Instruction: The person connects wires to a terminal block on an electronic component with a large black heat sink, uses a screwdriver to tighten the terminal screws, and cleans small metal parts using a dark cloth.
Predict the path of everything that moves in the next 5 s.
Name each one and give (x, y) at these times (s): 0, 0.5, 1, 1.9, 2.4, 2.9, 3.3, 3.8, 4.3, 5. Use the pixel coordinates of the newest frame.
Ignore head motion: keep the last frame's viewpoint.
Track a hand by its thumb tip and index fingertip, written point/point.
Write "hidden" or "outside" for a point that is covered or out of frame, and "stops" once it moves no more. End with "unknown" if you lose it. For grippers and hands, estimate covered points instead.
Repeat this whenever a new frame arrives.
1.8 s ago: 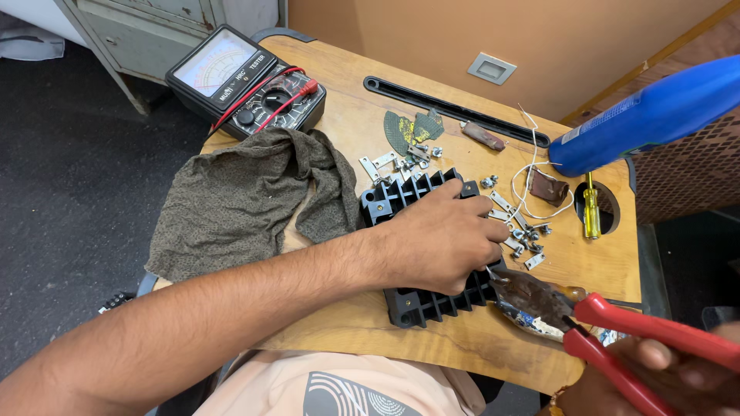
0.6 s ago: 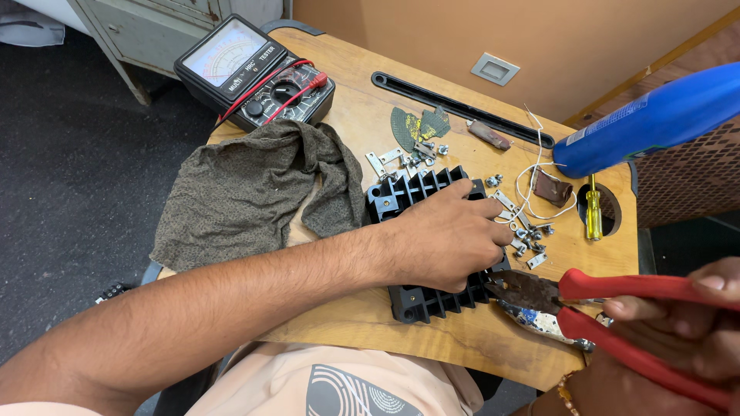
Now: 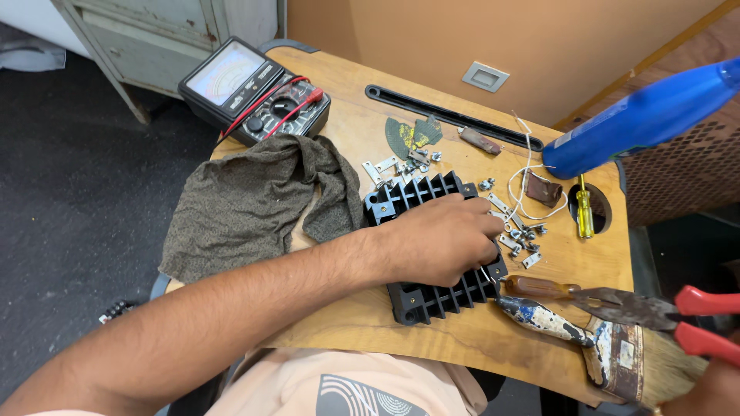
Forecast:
red-handled pliers: (671, 317) (646, 211) (607, 234) (616, 220) (608, 219) stops
black finned electronic component: (437, 257) (444, 251) (451, 253) (438, 260) (426, 259) (437, 275) (424, 282) stops
dark grey cloth: (257, 203) (257, 203) (257, 203) (257, 203) (257, 203) (257, 203) (313, 197) (396, 180) (337, 194) (327, 194)
small metal terminal strip: hidden hidden hidden hidden hidden hidden (508, 191) hidden hidden (332, 192)
left hand: (469, 266)/(470, 262) (458, 200)/(459, 184) (448, 215)/(461, 169) (465, 217)/(467, 185) (470, 229)/(495, 190) (462, 217)/(489, 177) (334, 208)/(351, 157) (393, 173)/(380, 151) (340, 143)/(347, 145) (335, 136)/(334, 128)
right hand: (673, 307)/(695, 292) (599, 227)/(636, 202) (563, 244)/(590, 203) (614, 159)/(621, 144) (623, 212)/(626, 215) (522, 211)/(520, 204) (512, 197)/(517, 194) (443, 187)/(431, 171) (386, 181)/(392, 177) (350, 205)/(376, 205)

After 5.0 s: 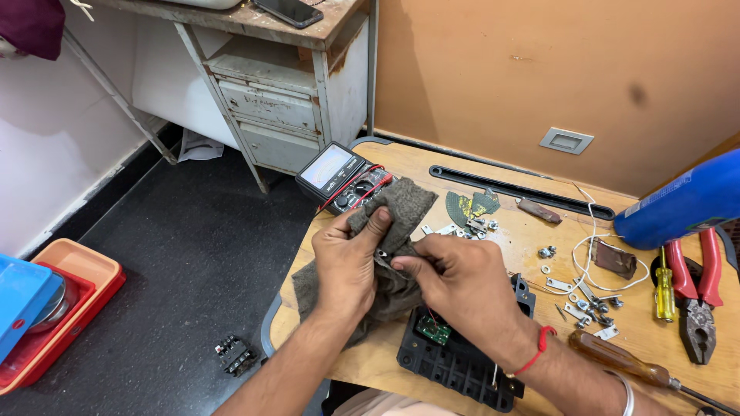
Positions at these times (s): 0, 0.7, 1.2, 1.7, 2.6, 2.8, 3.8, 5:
black finned electronic component: (465, 344) (465, 344) (465, 344) (465, 344) (475, 332) (473, 336) (476, 333) (472, 340)
dark grey cloth: (384, 254) (381, 258) (379, 238) (372, 271) (364, 292) stops
small metal terminal strip: (385, 254) (373, 236) (402, 235) (427, 234) (523, 268) (516, 272) (511, 283) (516, 290)
left hand: (387, 212)/(389, 204) (316, 201)/(368, 189) (343, 223)/(394, 226) (365, 213)/(383, 218) (474, 294)/(478, 276) (483, 296)/(488, 277) (486, 296)/(488, 265) (530, 332)/(495, 319)
right hand: (398, 265)/(421, 265) (392, 264)/(391, 251) (396, 253)/(397, 241) (433, 229)/(443, 262) (534, 267)/(523, 259) (523, 267)/(515, 262) (519, 270)/(506, 270) (529, 298)/(516, 273)

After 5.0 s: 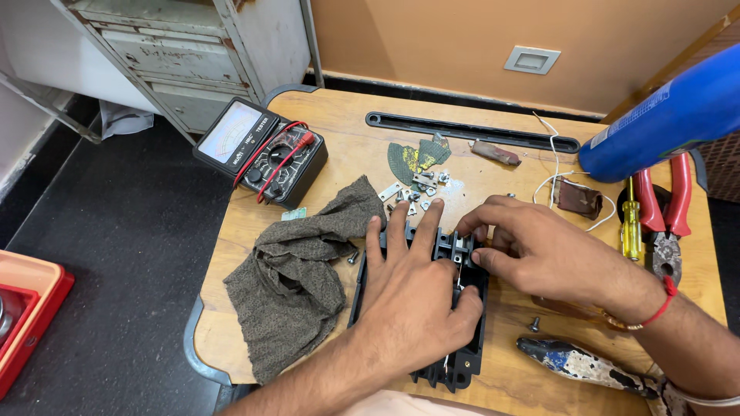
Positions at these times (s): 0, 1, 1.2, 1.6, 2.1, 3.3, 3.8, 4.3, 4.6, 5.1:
dark grey cloth: (295, 275) (295, 275) (295, 275) (295, 275) (295, 275) (295, 275) (295, 275) (295, 275) (304, 310) (308, 290)
left hand: (471, 298)/(438, 286) (470, 288)/(436, 276) (465, 293)/(434, 282) (465, 297)/(440, 285) (470, 290)/(441, 281) (462, 278)/(440, 274) (464, 276)/(438, 271) (428, 270)/(418, 245) (369, 236)/(369, 215) (329, 247)/(354, 213)
right hand: (473, 259)/(459, 230) (470, 258)/(457, 231) (470, 258)/(456, 231) (470, 257)/(456, 230) (475, 257)/(468, 220) (475, 256)/(479, 230) (474, 257)/(477, 231) (496, 232)/(502, 217) (570, 190)/(570, 188) (449, 180)/(443, 165)

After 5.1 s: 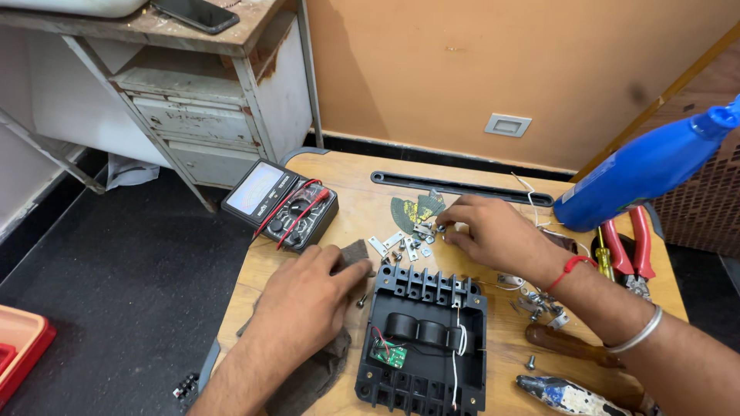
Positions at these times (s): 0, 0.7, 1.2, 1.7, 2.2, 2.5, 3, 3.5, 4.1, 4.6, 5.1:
black finned electronic component: (424, 342) (424, 342) (424, 342) (424, 342) (424, 342) (424, 342) (418, 357) (413, 357) stops
dark grey cloth: (318, 341) (293, 309) stops
small terminal screw with washer: (441, 229) (466, 236) (460, 231) (454, 265) (457, 278) (458, 280) (459, 312) (454, 311) (454, 311) hidden hidden
left hand: (341, 298)/(364, 266) (424, 238)/(435, 222) (455, 240)/(457, 228) (452, 272)/(440, 267) (448, 278)/(446, 277) (446, 277)/(448, 274) (432, 289)/(434, 277) (428, 289)/(429, 279) (428, 293)/(427, 285) stops
right hand: (448, 237)/(442, 223) (473, 240)/(466, 240) (469, 233)/(465, 247) (464, 269)/(454, 258) (461, 286)/(454, 271) (466, 293)/(462, 277) (470, 325)/(458, 308) (463, 325)/(459, 306) (467, 324)/(463, 308) (455, 325)/(459, 309) (457, 325)/(457, 316)

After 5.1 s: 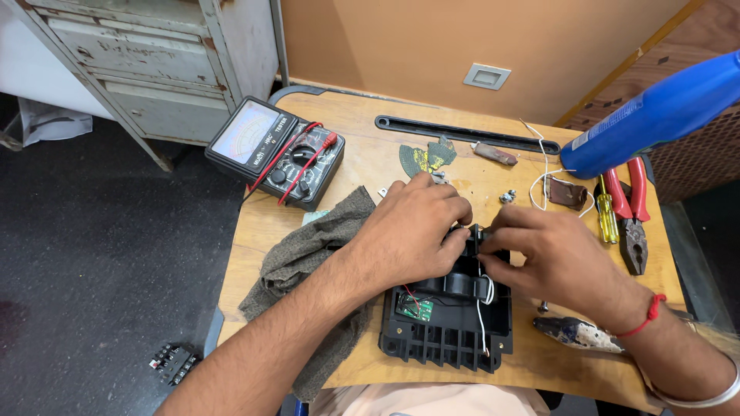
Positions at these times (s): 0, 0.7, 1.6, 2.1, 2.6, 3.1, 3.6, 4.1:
black finned electronic component: (446, 298) (447, 296) (456, 297) (450, 291) (464, 295) stops
small terminal screw with washer: hidden (504, 233) (502, 245) (502, 244) (499, 248) (496, 249) (492, 249) (488, 249)
left hand: (461, 236)/(458, 225) (498, 256)/(485, 246) (493, 251)/(489, 248) (488, 254)/(482, 241) (477, 252)/(482, 226) (471, 256)/(474, 226) (465, 260)/(470, 227) (460, 254)/(467, 222)
right hand: (488, 265)/(488, 255) (509, 240)/(521, 231) (509, 257)/(524, 237) (511, 256)/(542, 246) (504, 255)/(528, 220) (497, 252)/(507, 212) (497, 250)/(499, 211) (489, 257)/(506, 231)

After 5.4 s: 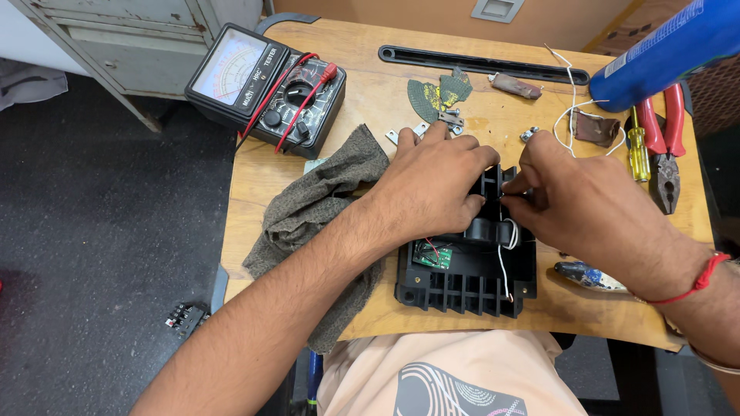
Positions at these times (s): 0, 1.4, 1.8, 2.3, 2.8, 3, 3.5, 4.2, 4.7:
left hand: (468, 205)/(485, 164) (481, 209)/(478, 166) (481, 208)/(478, 166) (480, 209)/(484, 165) (488, 206)/(505, 171) (491, 205)/(505, 182) (490, 201)/(506, 190) (495, 207)/(505, 189) (493, 212)/(495, 193)
right hand: (506, 205)/(540, 175) (521, 205)/(574, 197) (519, 213)/(551, 202) (520, 214)/(531, 193) (525, 207)/(570, 196) (527, 205)/(584, 197) (721, 137)/outside (620, 173)/(641, 177) (623, 178)/(651, 182)

